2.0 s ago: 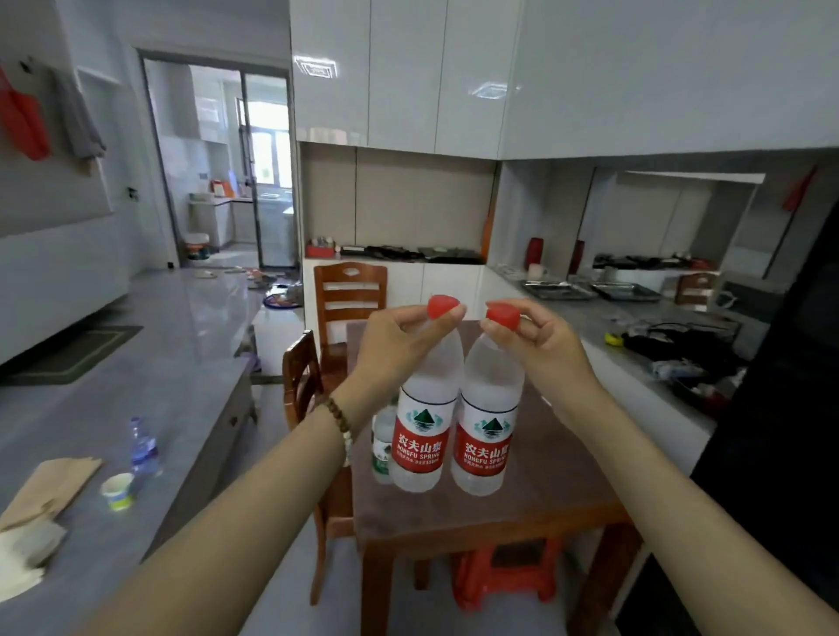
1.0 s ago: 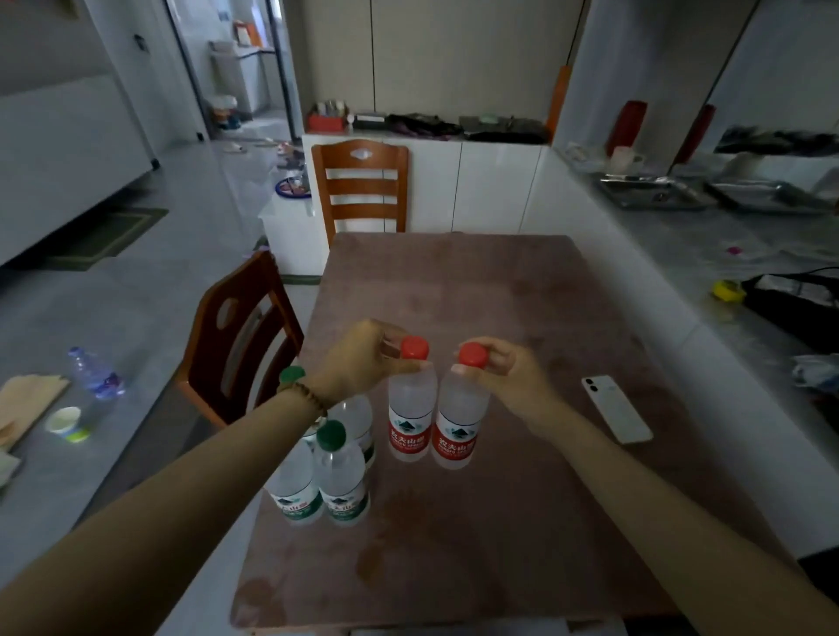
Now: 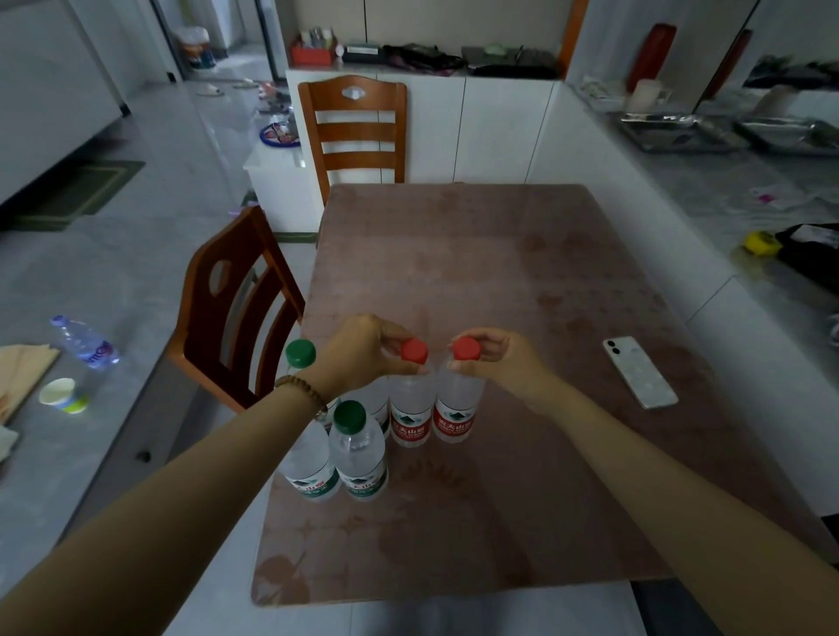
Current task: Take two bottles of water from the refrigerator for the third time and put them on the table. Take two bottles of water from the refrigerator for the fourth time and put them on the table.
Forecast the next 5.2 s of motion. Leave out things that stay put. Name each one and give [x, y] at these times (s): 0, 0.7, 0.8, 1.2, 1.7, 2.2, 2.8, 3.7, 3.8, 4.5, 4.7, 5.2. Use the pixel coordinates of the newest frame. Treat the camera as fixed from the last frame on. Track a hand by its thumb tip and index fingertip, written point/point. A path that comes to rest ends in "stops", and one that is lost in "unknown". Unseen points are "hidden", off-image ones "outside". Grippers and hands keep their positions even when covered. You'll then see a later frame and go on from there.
red-capped water bottle: [412, 396] [412, 396] [412, 397] [412, 397] [408, 413] [408, 413] [408, 413] [408, 413] [408, 413] [408, 413] [408, 413] hidden
left hand: [423, 373]/[420, 342] [426, 374]/[423, 344] [425, 375]/[422, 347] [426, 365]/[418, 341] [494, 389]/[493, 353] unknown
right hand: [450, 371]/[453, 342] [450, 377]/[455, 347] [450, 376]/[453, 348] [449, 368]/[453, 342] [566, 473]/[604, 432] unknown

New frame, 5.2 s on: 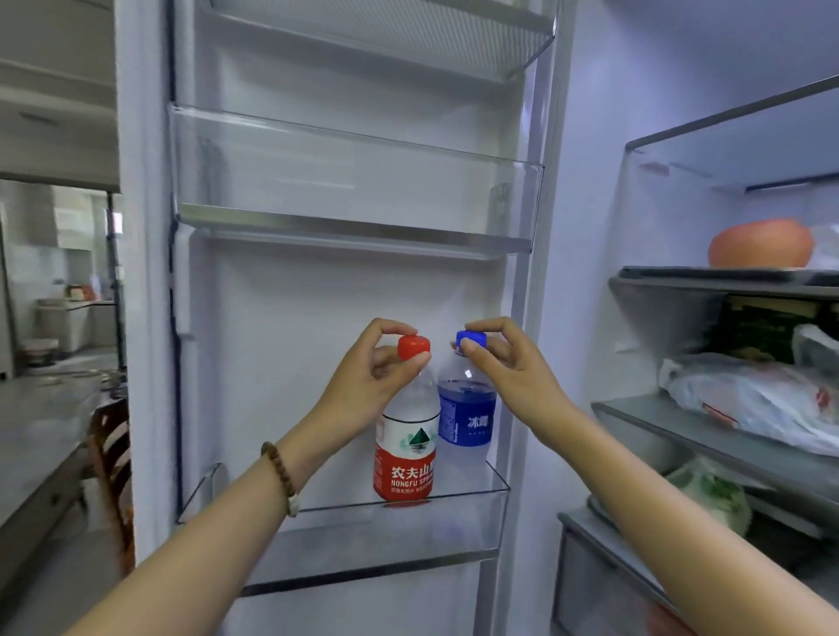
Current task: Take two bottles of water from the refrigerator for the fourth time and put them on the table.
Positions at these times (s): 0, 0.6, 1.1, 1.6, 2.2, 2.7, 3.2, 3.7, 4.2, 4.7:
red-capped water bottle: [406, 439] [405, 429] [297, 384] outside outside outside [73, 389] [177, 394] [205, 407] [202, 417]
blue-capped water bottle: [465, 422] [465, 433] [431, 366] outside outside outside [104, 393] [198, 391] [223, 404] [219, 411]
left hand: [430, 352]/[420, 329] [432, 340]/[429, 327] [281, 217]/[303, 205] outside outside outside [92, 360]/[98, 353] [188, 376]/[191, 371] [211, 394]/[211, 390] [207, 406]/[208, 402]
right hand: [466, 341]/[464, 328] [462, 340]/[460, 328] [449, 215]/[431, 178] outside outside outside [114, 366]/[122, 356] [202, 376]/[208, 369] [223, 396]/[226, 391] [219, 404]/[221, 398]

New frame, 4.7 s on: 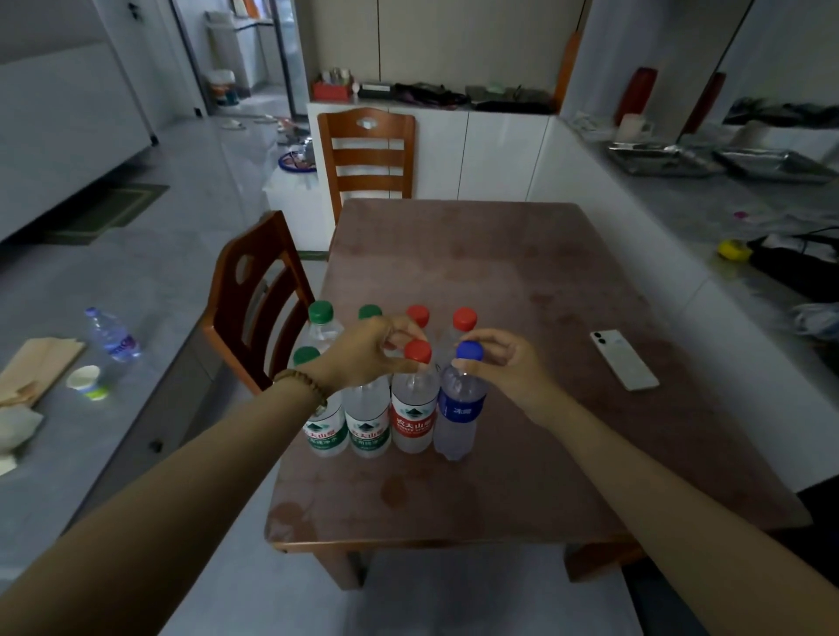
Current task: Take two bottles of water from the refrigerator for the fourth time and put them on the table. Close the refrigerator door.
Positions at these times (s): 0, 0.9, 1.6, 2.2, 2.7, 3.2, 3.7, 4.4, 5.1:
red-capped water bottle: [414, 400] [414, 405] [408, 410] [352, 399] hidden hidden hidden hidden hidden
blue-capped water bottle: [460, 403] [460, 407] [457, 409] [407, 403] hidden hidden hidden hidden hidden
left hand: [424, 371]/[425, 349] [422, 381]/[423, 359] [424, 366]/[433, 342] [690, 569]/[736, 463] unknown
right hand: [454, 367]/[460, 343] [449, 372]/[449, 349] [452, 367]/[459, 337] outside unknown

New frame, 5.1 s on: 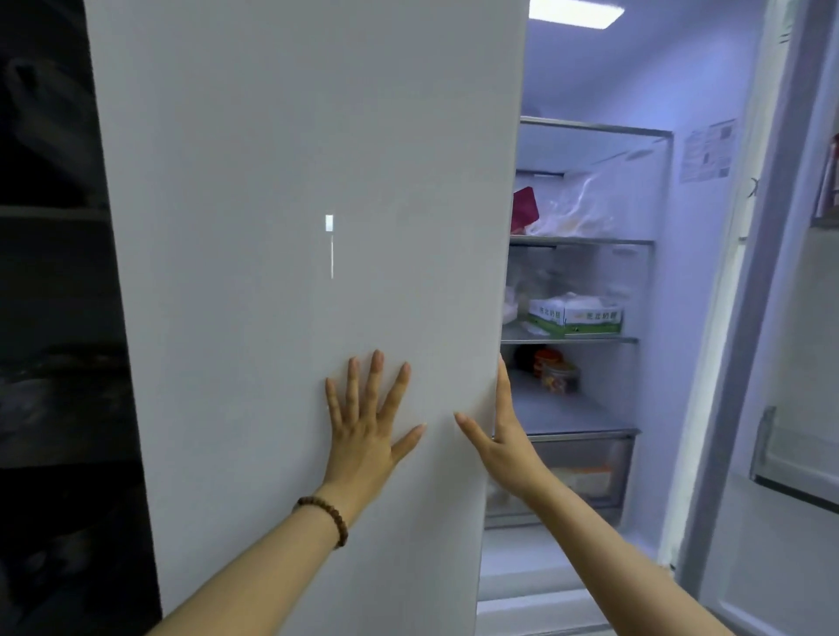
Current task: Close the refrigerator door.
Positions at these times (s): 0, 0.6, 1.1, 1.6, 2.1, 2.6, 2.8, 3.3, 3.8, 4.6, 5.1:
white left refrigerator door: [315, 288] [305, 292] [301, 291] [353, 275] stops
white right refrigerator door: [787, 315] [787, 315] [787, 315] [787, 315] [787, 315] outside outside [705, 310] [609, 271] [564, 241] [558, 252]
left hand: [420, 420]/[396, 361] [419, 410]/[398, 354] [426, 402]/[410, 353] outside outside outside outside outside outside/[723, 308] [542, 333]/[512, 292] [542, 335]/[515, 293]
right hand: [455, 411]/[494, 352] [448, 394]/[480, 342] [475, 397]/[503, 349] outside outside outside outside outside outside/[837, 370] [556, 371]/[547, 337] [561, 373]/[553, 337]

